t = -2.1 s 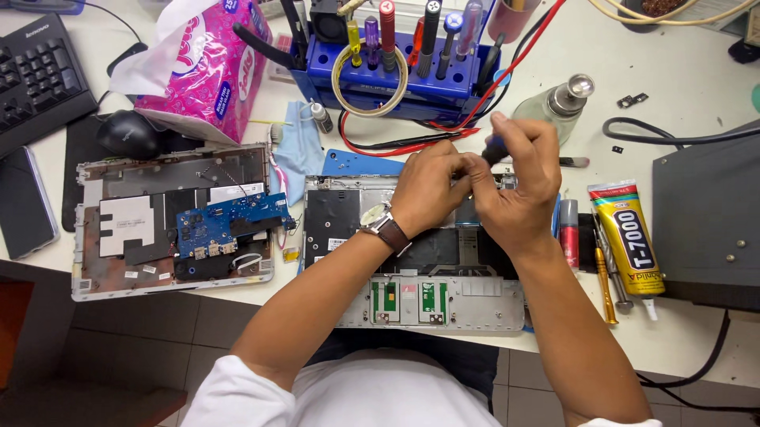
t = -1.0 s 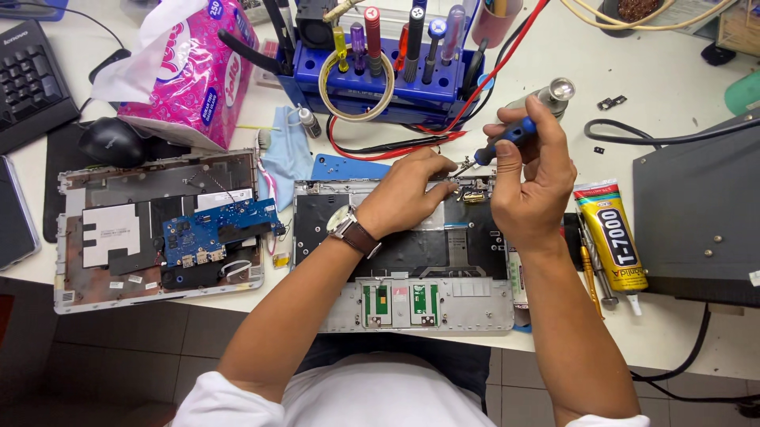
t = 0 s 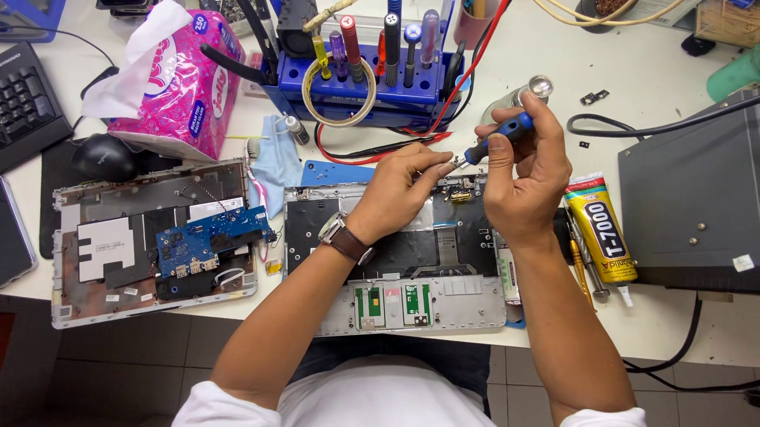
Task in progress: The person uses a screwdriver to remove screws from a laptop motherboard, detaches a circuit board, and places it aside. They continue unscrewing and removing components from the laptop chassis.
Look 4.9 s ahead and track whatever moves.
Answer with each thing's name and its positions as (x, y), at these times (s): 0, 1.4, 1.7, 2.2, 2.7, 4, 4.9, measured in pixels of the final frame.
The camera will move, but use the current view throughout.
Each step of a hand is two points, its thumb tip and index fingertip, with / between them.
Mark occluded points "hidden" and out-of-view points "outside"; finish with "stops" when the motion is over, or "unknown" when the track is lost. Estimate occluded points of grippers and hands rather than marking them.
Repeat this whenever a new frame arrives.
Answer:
blue and black screwdriver: (487, 144) (495, 147) (494, 144) (492, 145) (491, 146) (540, 132) (493, 146)
left hand: (447, 166)/(458, 158) (437, 186)/(433, 183) (435, 185)/(427, 185) (436, 183)/(426, 184) (435, 182)/(425, 182) (437, 182)/(427, 180) (422, 184)/(417, 180)
right hand: (498, 136)/(525, 97) (503, 135)/(532, 99) (503, 134)/(531, 96) (500, 136)/(529, 98) (499, 135)/(526, 98) (566, 115)/(606, 83) (508, 134)/(538, 101)

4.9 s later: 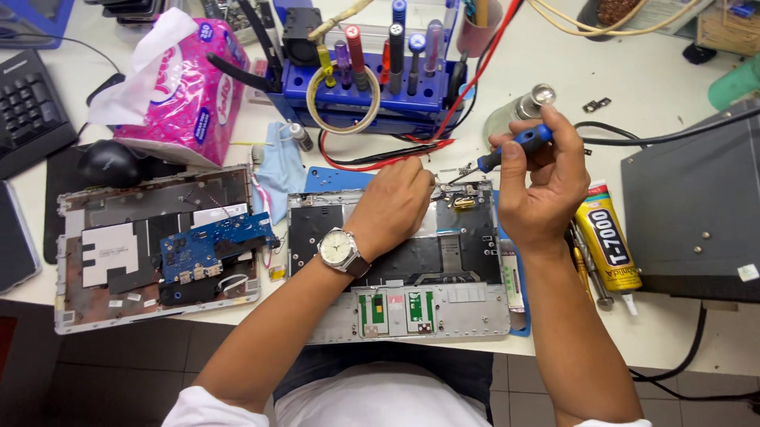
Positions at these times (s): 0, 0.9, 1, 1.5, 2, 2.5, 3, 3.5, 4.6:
blue and black screwdriver: (499, 155) (415, 175) (417, 176) (460, 161) (475, 157) (476, 157) (474, 154) (472, 156) (461, 163)
left hand: (427, 191)/(422, 188) (345, 176)/(341, 179) (345, 175)/(341, 179) (367, 180)/(355, 175) (441, 206)/(435, 197) (429, 193)/(429, 192) (351, 169)/(349, 169) (364, 176)/(360, 179) (344, 177)/(340, 179)
right hand: (514, 144)/(545, 112) (417, 182)/(446, 166) (420, 181)/(447, 163) (463, 163)/(497, 146) (482, 156)/(519, 142) (482, 155)/(515, 142) (487, 150)/(523, 136) (485, 151)/(521, 137) (475, 158)/(510, 142)

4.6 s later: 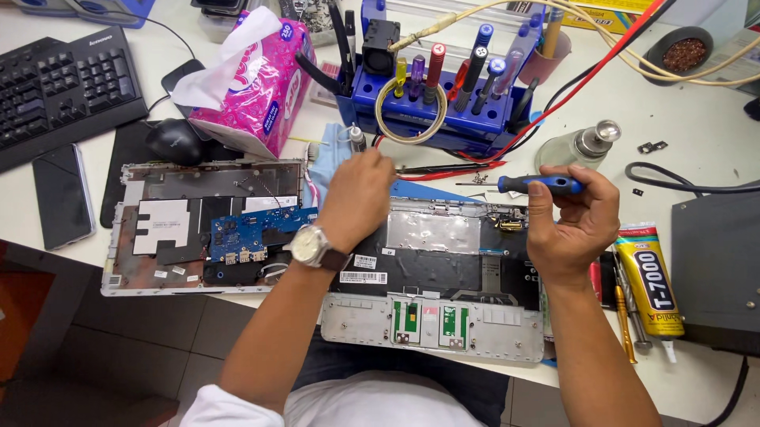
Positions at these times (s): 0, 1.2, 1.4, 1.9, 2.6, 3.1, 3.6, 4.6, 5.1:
blue and black screwdriver: (521, 185) (487, 189) (482, 190) (447, 219) (573, 272) (571, 272) (541, 274) stops
blue circuit board: (261, 234) (261, 234) (261, 234) (261, 234) (261, 234) (261, 234) (261, 234) (257, 232) (382, 229)
left hand: (394, 183)/(389, 184) (365, 183)/(358, 182) (380, 197)/(373, 185) (389, 234)/(388, 203) (479, 331)/(492, 280) (457, 320)/(462, 273) (438, 324)/(441, 280) (329, 323)/(329, 300) (334, 304)/(335, 285)
right hand: (537, 182)/(575, 171) (494, 192)/(530, 177) (493, 193)/(529, 179) (450, 232)/(483, 231) (560, 296)/(557, 262) (557, 302)/(557, 267) (507, 282)/(527, 251) (288, 241)/(279, 211) (424, 257)/(425, 218)

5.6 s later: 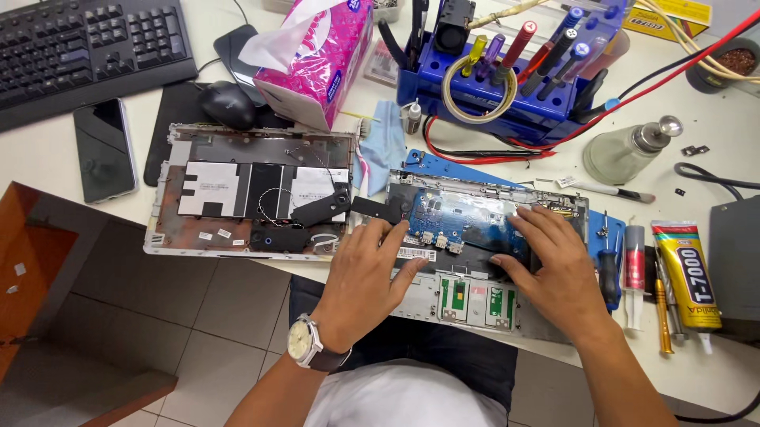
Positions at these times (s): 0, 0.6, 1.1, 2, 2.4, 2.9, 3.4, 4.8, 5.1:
blue circuit board: (469, 222) (442, 212) (444, 212) (472, 222) (463, 223) (488, 224) (500, 220) (549, 253) (586, 226)
black cutting pliers: (401, 53) (401, 53) (401, 34) (378, 200) (386, 213) (410, 223) (448, 243) (435, 237) (438, 238)
left hand: (420, 259)/(406, 226) (424, 224)/(407, 185) (422, 228)/(409, 197) (375, 210)/(388, 183) (380, 223)/(399, 194) (400, 240)/(417, 209) (443, 252)/(468, 231) (454, 246)/(445, 208) (457, 251)/(453, 212)
right hand: (496, 252)/(507, 216) (383, 92)/(399, 49) (385, 39)/(393, 40) (488, 237)/(479, 196) (474, 247)/(479, 199) (513, 248)/(507, 237) (518, 244)/(520, 235) (588, 263)/(532, 229) (561, 240)/(564, 215)

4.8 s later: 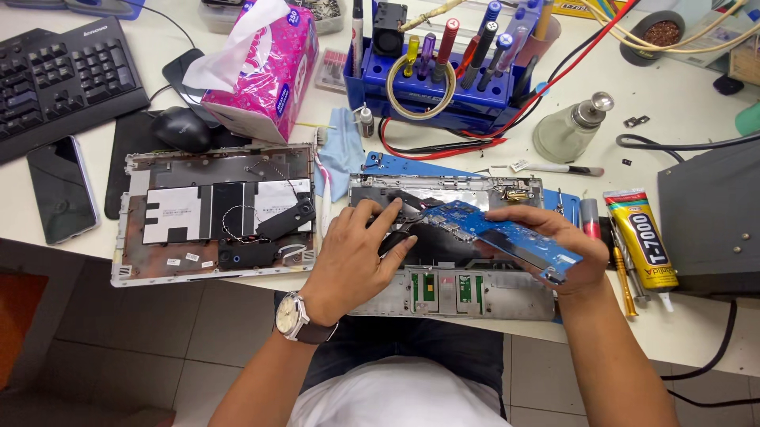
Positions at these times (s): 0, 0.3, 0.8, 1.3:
blue circuit board: (499, 235) (535, 205) (513, 197) (496, 195)
black cutting pliers: (395, 234) (396, 234) (409, 255) (439, 273)
left hand: (411, 240)/(400, 205) (412, 244)/(406, 208) (421, 257)/(434, 241) (433, 265)/(448, 270)
right hand: (534, 239)/(484, 215) (515, 221)/(516, 198) (531, 189)/(512, 192) (515, 170)/(486, 189)

